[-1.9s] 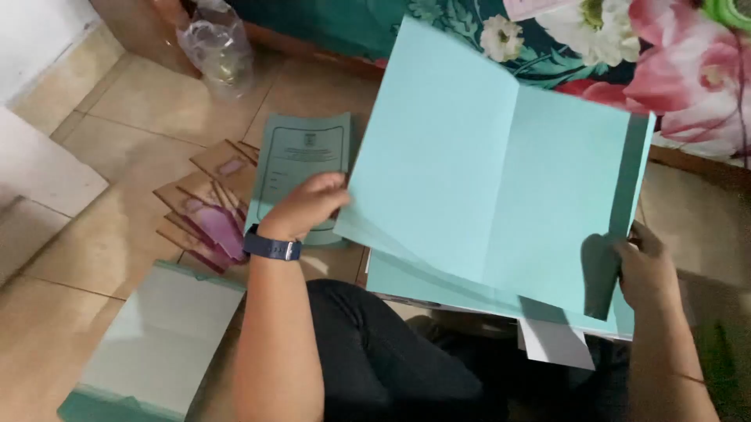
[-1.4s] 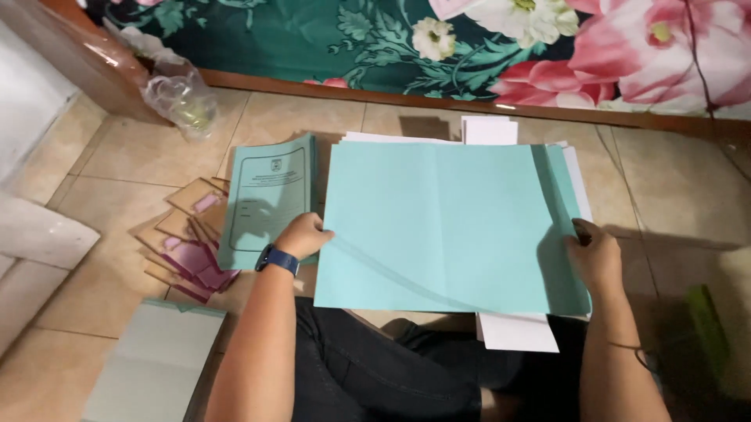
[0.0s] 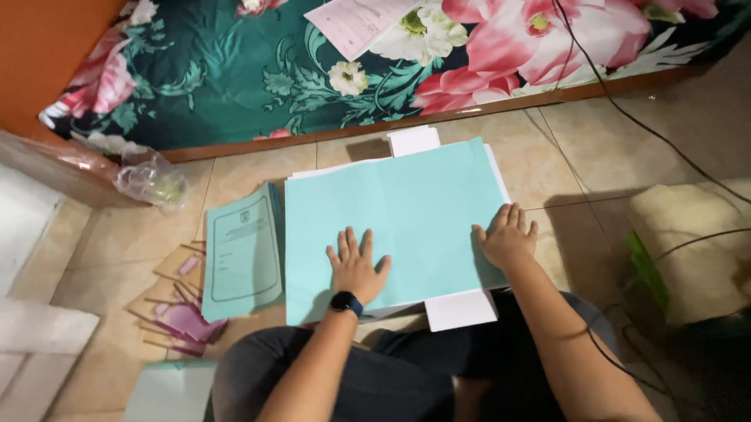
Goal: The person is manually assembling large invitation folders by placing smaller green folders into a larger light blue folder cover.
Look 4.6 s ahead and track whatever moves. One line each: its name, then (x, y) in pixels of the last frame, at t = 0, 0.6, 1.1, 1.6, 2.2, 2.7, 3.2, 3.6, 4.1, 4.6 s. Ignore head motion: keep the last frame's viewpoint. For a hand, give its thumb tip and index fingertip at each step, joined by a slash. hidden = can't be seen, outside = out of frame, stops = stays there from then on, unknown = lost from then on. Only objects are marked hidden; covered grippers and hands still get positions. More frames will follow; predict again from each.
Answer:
light teal paper folder: (393, 229) (399, 227) (408, 226) (387, 229) (399, 230) (405, 231) (412, 203) (407, 191) (406, 211) (401, 243)
stack of open folders and white papers: (399, 234) (399, 234) (399, 234) (399, 234) (410, 234) (413, 234) (420, 208) (417, 196) (413, 215) (407, 246)
left hand: (387, 257)/(366, 234) (391, 254)/(371, 229) (390, 256)/(372, 231) (384, 253)/(371, 229) (388, 253)/(368, 231) (331, 239)/(305, 227) (297, 225)/(293, 216) (276, 237)/(261, 223) (287, 232)/(277, 222) (303, 246)/(291, 248)
right hand: (477, 223)/(507, 207) (481, 225)/(513, 211) (468, 232)/(477, 207) (444, 168)/(460, 148) (450, 245)/(461, 219) (515, 205)/(528, 210) (526, 193)/(540, 179) (559, 209)/(566, 187) (516, 207)/(538, 180) (508, 222)/(519, 214)

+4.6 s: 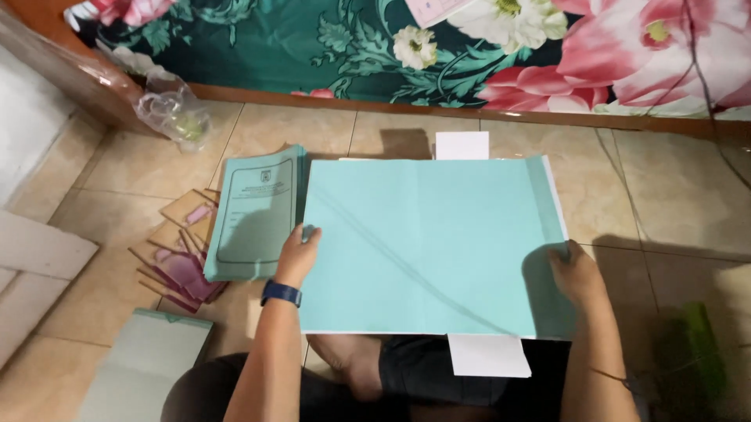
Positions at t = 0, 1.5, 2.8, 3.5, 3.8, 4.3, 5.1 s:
light teal paper folder: (255, 215) (255, 215) (246, 220) (245, 222) (238, 222) (213, 213) (108, 243)
left hand: (321, 228)/(307, 226) (369, 272)/(361, 245) (294, 254)/(285, 261) (292, 258)/(280, 265) (271, 254)/(271, 247) (74, 268)/(93, 258) (95, 300)/(83, 279)
right hand: (550, 253)/(562, 246) (364, 209)/(387, 185) (293, 237)/(307, 249) (313, 247)/(301, 255) (283, 245)/(283, 249) (282, 254)/(288, 255) (273, 241)/(279, 225)

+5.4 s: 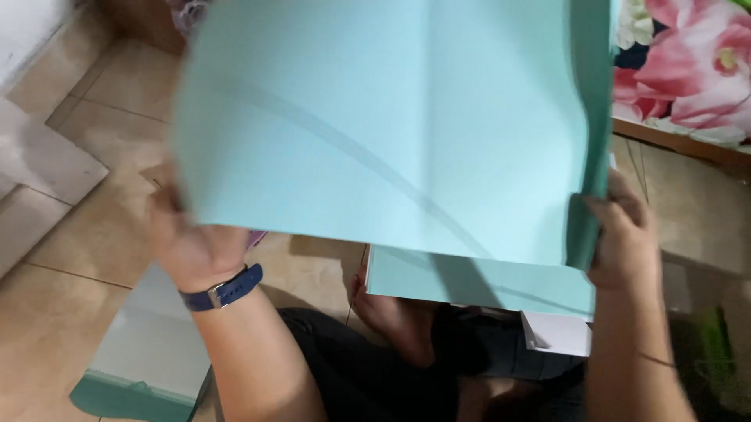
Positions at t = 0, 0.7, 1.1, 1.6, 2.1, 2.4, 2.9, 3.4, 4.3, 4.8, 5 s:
light teal paper folder: (417, 117) (500, 216) (502, 212) (492, 204) (497, 216) (515, 221) (491, 222) (498, 219) stops
left hand: (167, 193)/(175, 165) (372, 252)/(365, 259) (373, 250)/(366, 255) (371, 248)/(362, 247) (425, 232)/(409, 215) (551, 260)/(535, 223) (545, 260)/(530, 227) (528, 225)/(518, 198) (484, 261)/(481, 231) (288, 208)/(287, 204) (278, 206)/(232, 186)
right hand: (595, 202)/(597, 167) (628, 258)/(633, 248) (634, 260)/(638, 244) (615, 256)/(612, 253) (629, 268)/(627, 249) (620, 261)/(630, 250) (585, 182)/(600, 162) (572, 216)/(591, 194) (568, 220)/(593, 200) (557, 219)/(588, 196) (555, 220)/(587, 197)

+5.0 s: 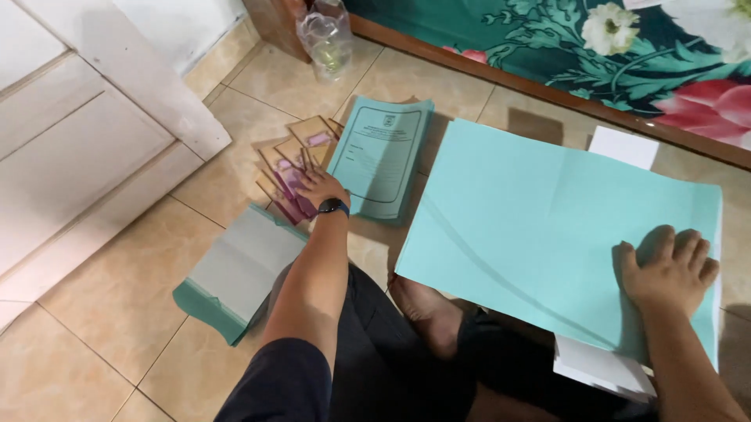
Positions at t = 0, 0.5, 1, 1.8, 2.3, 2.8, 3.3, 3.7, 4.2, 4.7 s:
light teal paper folder: (378, 157) (377, 160) (338, 105) (593, 232) (574, 224) (594, 227) (548, 221) (542, 229) (551, 234) (553, 233)
left hand: (347, 190)/(313, 167) (331, 183)/(328, 180) (281, 143)/(274, 133) (534, 261)/(536, 214) (647, 277)/(606, 251) (606, 228)/(595, 221) (422, 200)/(414, 195) (413, 214)/(403, 214) (532, 234)/(510, 201) (531, 233)/(511, 200)
right hand: (627, 248)/(677, 229) (625, 251)/(676, 233) (632, 254)/(680, 235) (658, 259)/(658, 225) (647, 257)/(662, 222) (687, 245)/(658, 243) (698, 261)/(706, 260) (690, 289)/(699, 268) (692, 279)/(704, 269) (663, 306)/(702, 283)

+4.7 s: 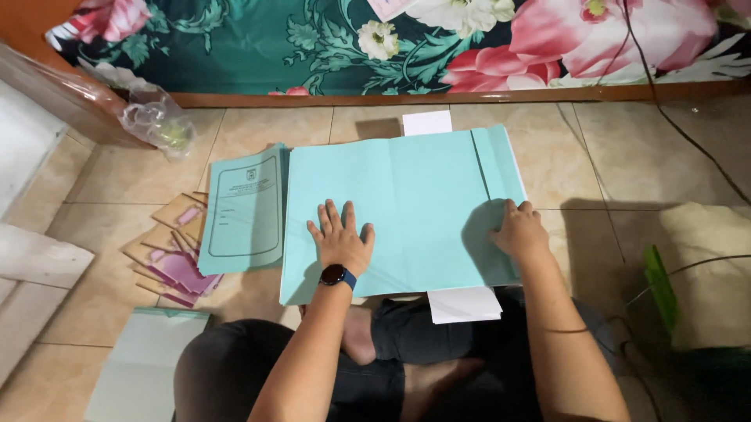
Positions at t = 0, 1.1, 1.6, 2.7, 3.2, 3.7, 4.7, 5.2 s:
light teal paper folder: (399, 215) (395, 218) (392, 215) (397, 216) (411, 228) stops
light teal paper folder: (243, 211) (243, 211) (243, 211) (243, 211) (243, 211) (237, 223) (226, 222) (227, 221)
left hand: (368, 224)/(347, 204) (362, 229)/(343, 208) (361, 227)/(341, 205) (359, 231)/(352, 211) (305, 229)/(309, 219) (204, 257)/(189, 255) (256, 242)/(258, 260) (243, 244)/(245, 243)
right hand: (495, 233)/(511, 203) (475, 175)/(485, 152) (484, 205)/(491, 178) (396, 209)/(397, 176) (332, 212)/(335, 191) (260, 240)/(281, 238) (258, 254)/(267, 235) (265, 256)/(273, 241)

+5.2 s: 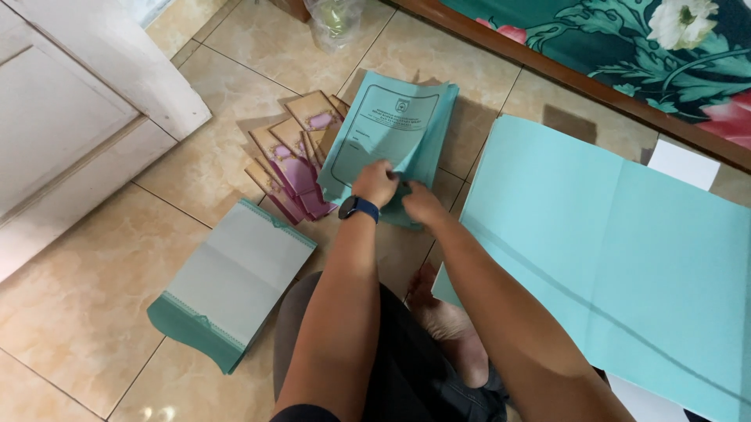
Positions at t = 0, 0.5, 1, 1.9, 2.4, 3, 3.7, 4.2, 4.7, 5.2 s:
light teal paper folder: (385, 141) (389, 134) (358, 140) (685, 217) (635, 263) (642, 257) (633, 257) (611, 253) (607, 250) (629, 259)
left hand: (392, 176)/(390, 174) (363, 122)/(367, 125) (295, 108)/(298, 108) (492, 197)/(487, 198) (475, 252)/(462, 258) (473, 244)/(465, 221) (621, 291)/(613, 244) (626, 292)/(615, 248) (624, 283)/(615, 242) (616, 295)/(605, 247)
right hand: (405, 200)/(411, 184) (411, 202)/(440, 181) (420, 203)/(434, 177) outside outside (745, 365)/outside outside (712, 276)/(747, 252) (716, 248)/(741, 226) (670, 353)/(725, 326)

